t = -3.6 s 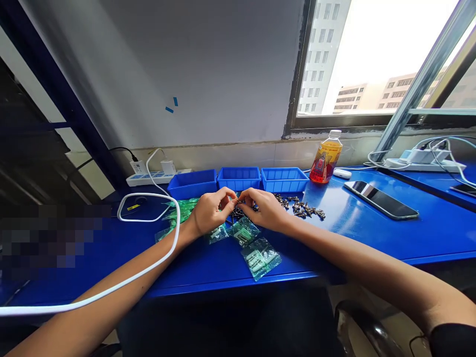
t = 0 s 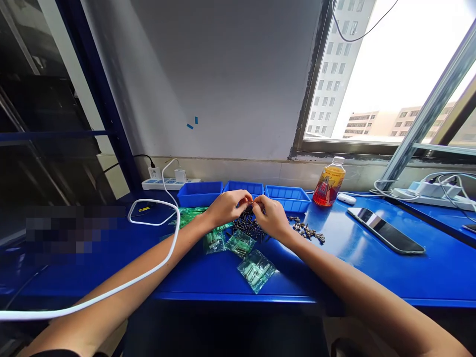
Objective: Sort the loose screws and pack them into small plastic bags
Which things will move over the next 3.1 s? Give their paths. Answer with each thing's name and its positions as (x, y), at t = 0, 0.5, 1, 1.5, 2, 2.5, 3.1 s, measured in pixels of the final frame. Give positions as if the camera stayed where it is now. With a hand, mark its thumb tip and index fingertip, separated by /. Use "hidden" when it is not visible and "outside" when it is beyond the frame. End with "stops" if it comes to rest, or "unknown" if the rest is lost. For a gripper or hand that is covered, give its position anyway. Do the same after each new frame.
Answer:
left hand: (247, 205)/(251, 205) (243, 206)/(246, 208) (245, 209)/(247, 210) (243, 209)/(246, 211) (244, 210)/(246, 211) (246, 208)/(248, 211) (246, 206)/(246, 215)
right hand: (254, 205)/(251, 207) (248, 211)/(248, 210) stops

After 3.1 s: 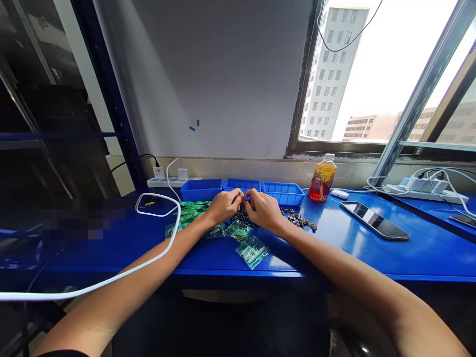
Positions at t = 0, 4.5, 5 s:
small dark metal screw: (245, 197) (242, 200) (235, 209)
right hand: (246, 202)/(245, 199) (242, 201)/(240, 202) (239, 207)/(234, 209)

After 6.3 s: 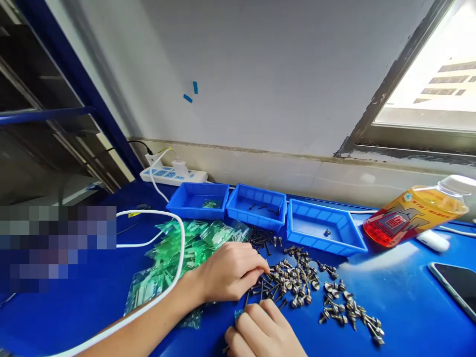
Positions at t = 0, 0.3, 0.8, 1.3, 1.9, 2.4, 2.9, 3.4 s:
left hand: (262, 270)/(268, 276) (258, 268)/(265, 277) (261, 274)/(268, 281) (235, 300)/(251, 299) (240, 310)/(256, 302) (242, 300)/(234, 311) (245, 314)/(234, 322) (240, 300)/(240, 311)

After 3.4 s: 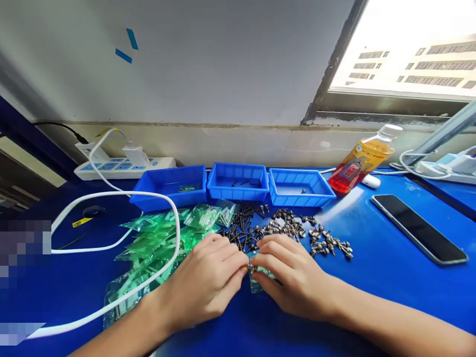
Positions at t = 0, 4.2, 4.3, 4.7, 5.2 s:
small dark metal screw: (251, 267) (239, 287) (242, 285) (251, 250) (250, 240)
right hand: (254, 270)/(250, 269) (242, 289)/(242, 288) (244, 285)/(244, 283) (251, 251)/(254, 254) (254, 243)/(253, 243)

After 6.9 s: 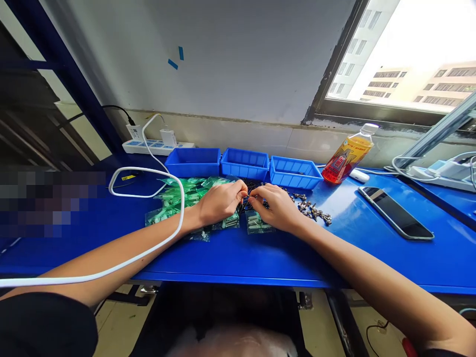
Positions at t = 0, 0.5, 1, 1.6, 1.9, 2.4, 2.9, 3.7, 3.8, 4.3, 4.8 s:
left hand: (242, 192)/(243, 197) (245, 197)/(246, 200) (244, 197)/(243, 199) (240, 197)/(242, 199) (239, 197)/(242, 198) (241, 202)/(242, 202) (239, 203)/(240, 205) stops

